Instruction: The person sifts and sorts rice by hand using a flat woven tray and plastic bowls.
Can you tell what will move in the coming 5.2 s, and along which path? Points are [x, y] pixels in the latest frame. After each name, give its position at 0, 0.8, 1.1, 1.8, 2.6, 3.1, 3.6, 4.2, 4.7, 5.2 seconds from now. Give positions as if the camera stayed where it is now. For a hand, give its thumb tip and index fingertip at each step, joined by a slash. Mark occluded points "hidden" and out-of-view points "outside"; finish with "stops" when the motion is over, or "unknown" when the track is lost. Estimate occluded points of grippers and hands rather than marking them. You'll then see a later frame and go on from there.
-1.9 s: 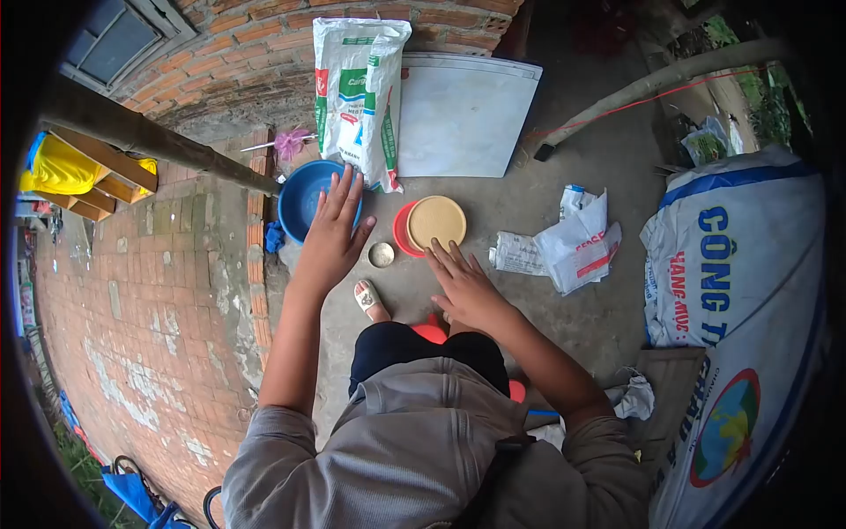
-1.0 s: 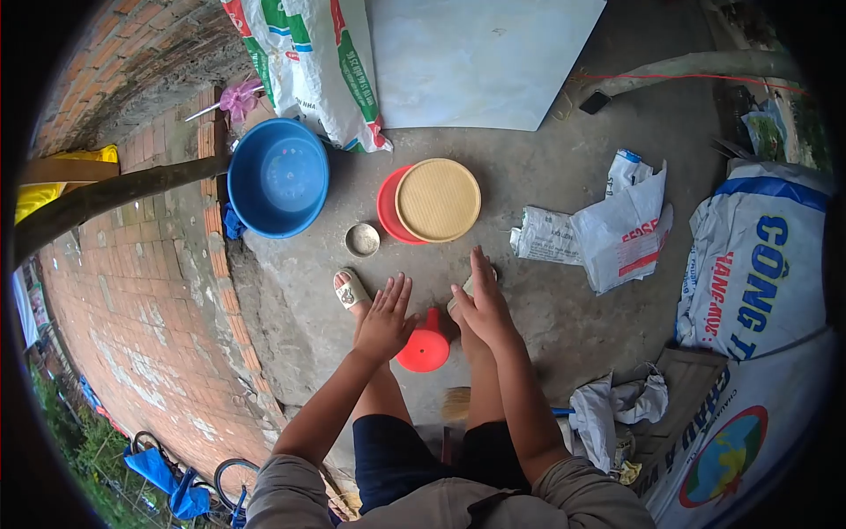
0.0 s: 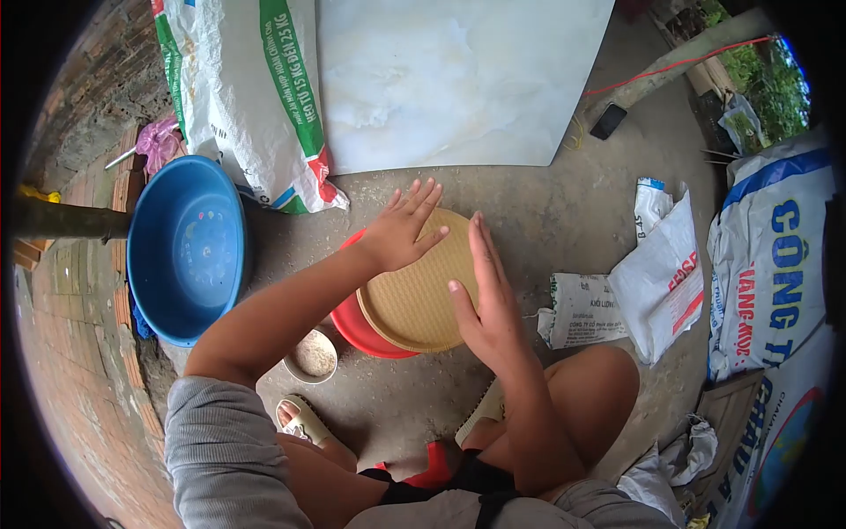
left hand: [442, 232]/[438, 184] [435, 289]/[439, 223] unknown
right hand: [462, 281]/[477, 222] [488, 440]/[537, 406] [469, 458]/[523, 431] [466, 399]/[483, 371] [447, 379]/[454, 340] [441, 354]/[447, 317] [447, 358]/[465, 332] [468, 309]/[472, 302] [458, 317]/[462, 310] [461, 307]/[464, 305]

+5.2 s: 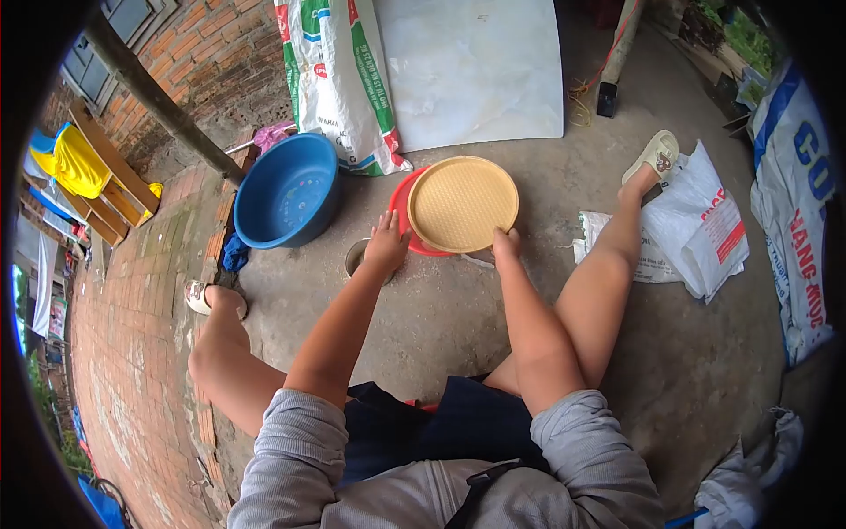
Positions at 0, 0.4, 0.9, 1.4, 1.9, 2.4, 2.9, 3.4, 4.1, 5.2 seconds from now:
round woven tray: [463, 204] [456, 203] [452, 202] [451, 202] [450, 203] [444, 206] [448, 206] [457, 215] [445, 207] [446, 206]
left hand: [410, 231]/[392, 211] [396, 248]/[383, 230] [399, 251]/[393, 233] [400, 261]/[399, 240] [400, 243]/[395, 237] [406, 243]/[394, 232] [406, 263]/[398, 240] [371, 250]/[358, 238] [327, 281]/[310, 283] [339, 285]/[327, 276]
right hand: [495, 228]/[499, 231] [493, 219]/[496, 220] [492, 216]/[500, 215] [489, 217]/[500, 213] [487, 219]/[502, 211] [482, 217]/[501, 203] [481, 226]/[493, 219] [473, 249]/[482, 239] [473, 229]/[475, 221] [482, 274]/[492, 253]

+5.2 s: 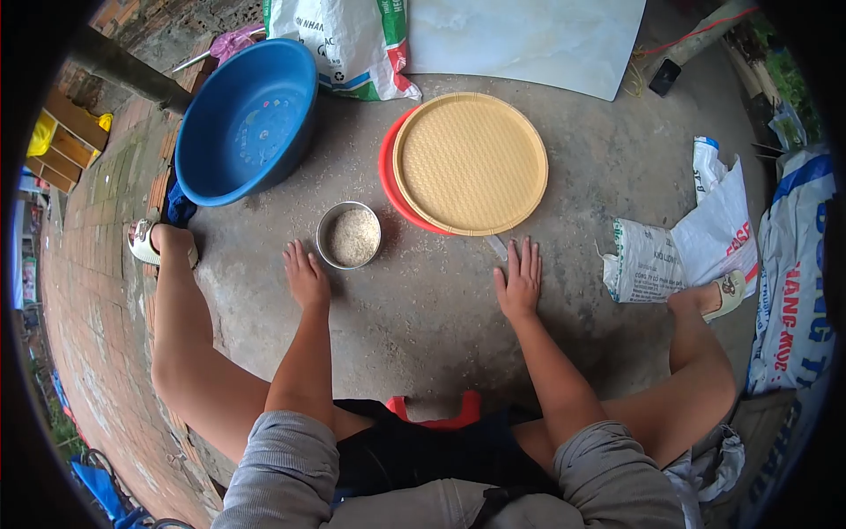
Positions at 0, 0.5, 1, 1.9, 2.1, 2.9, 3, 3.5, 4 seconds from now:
left hand: [312, 254]/[295, 241] [338, 258]/[313, 243] stops

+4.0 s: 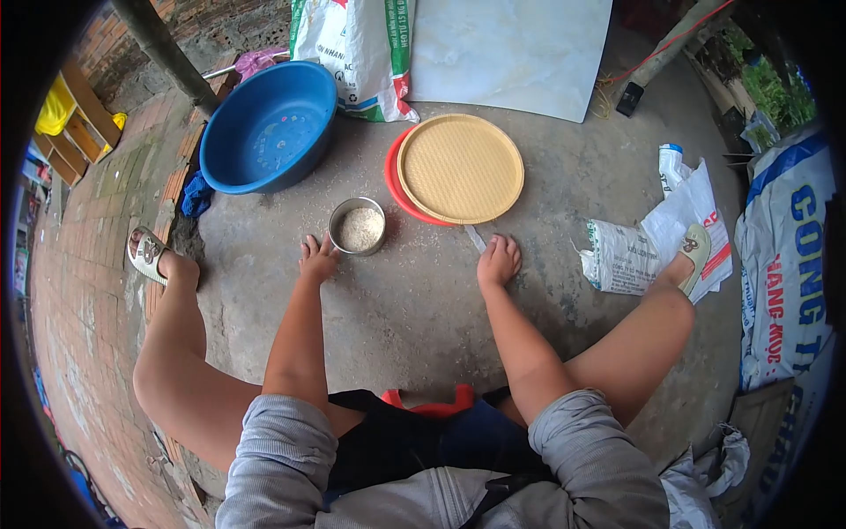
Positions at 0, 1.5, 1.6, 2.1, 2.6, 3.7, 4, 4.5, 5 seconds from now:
round woven tray: [461, 168] [446, 207] [456, 224] [452, 265] [445, 283] [501, 225] [521, 233] [426, 148] [422, 145]
right hand: [492, 241]/[503, 233] [514, 208]/[511, 209] [522, 223]/[512, 226] [512, 251]/[503, 260] [500, 252]/[496, 267] [567, 249]/[549, 249] [586, 264]/[568, 258] [515, 103]/[510, 130] [519, 114]/[509, 126]

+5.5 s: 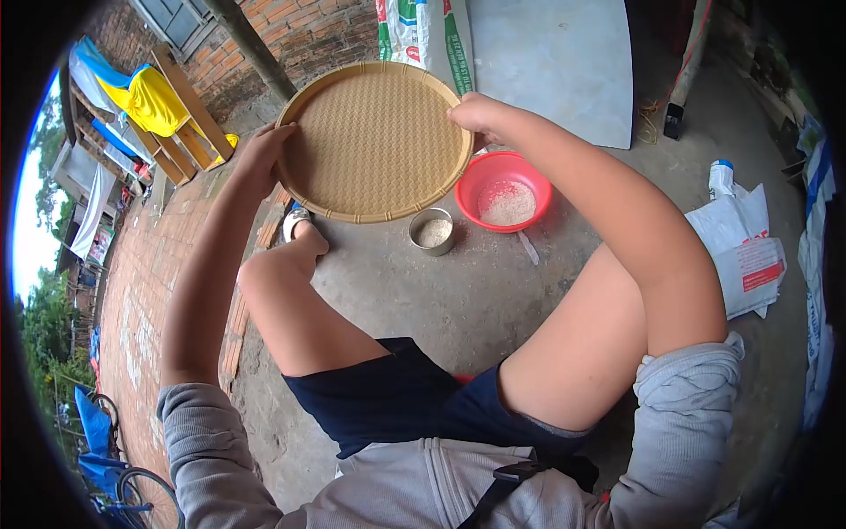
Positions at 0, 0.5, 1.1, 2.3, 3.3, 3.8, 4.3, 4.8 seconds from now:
round woven tray: [374, 142] [439, 157] [471, 132] [433, 144] [448, 192] [411, 239] [419, 242] [423, 240]
left hand: [292, 124]/[298, 126] [362, 124]/[364, 136] [379, 122]/[380, 144] [362, 134]/[359, 140] [396, 192]/[400, 193] [363, 234]/[365, 237] [374, 249]/[373, 254] [380, 247]/[370, 250]
right hand: [444, 114]/[446, 124] [503, 147]/[505, 154] [538, 95]/[556, 107] [507, 117]/[504, 102] [487, 139]/[490, 139] [484, 216]/[492, 211] [502, 228]/[496, 222] [502, 238]/[503, 236]

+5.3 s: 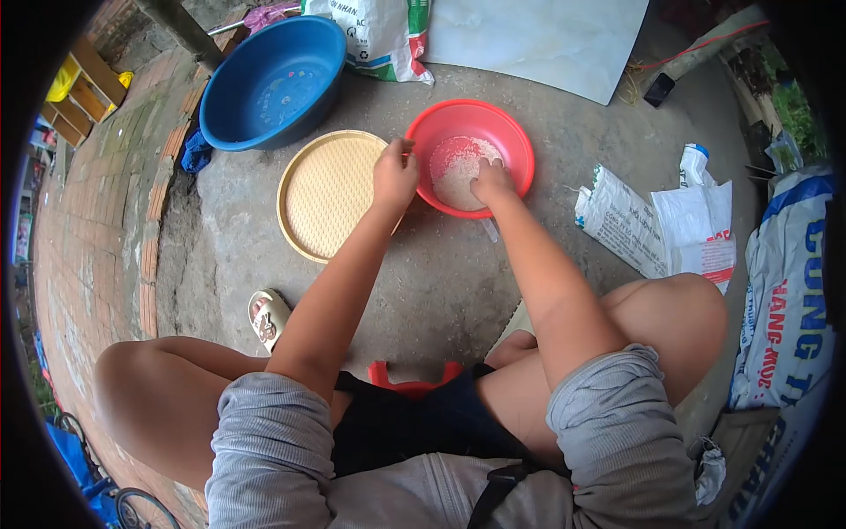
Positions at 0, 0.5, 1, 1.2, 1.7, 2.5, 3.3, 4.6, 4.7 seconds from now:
left hand: [413, 156]/[410, 145] [457, 193]/[455, 167] [450, 197]/[447, 176] [447, 193]/[445, 179] [447, 188]/[447, 189] [376, 130]/[385, 142] [270, 186]/[281, 196] [328, 200]/[328, 215] [332, 198]/[332, 213]
right hand: [475, 180]/[482, 164] [461, 196]/[466, 171] [454, 183]/[453, 179] [459, 179]/[457, 184] [456, 190]/[453, 193] [406, 124]/[394, 134] [389, 157]/[401, 173] [401, 156]/[414, 184] [387, 156]/[400, 185]

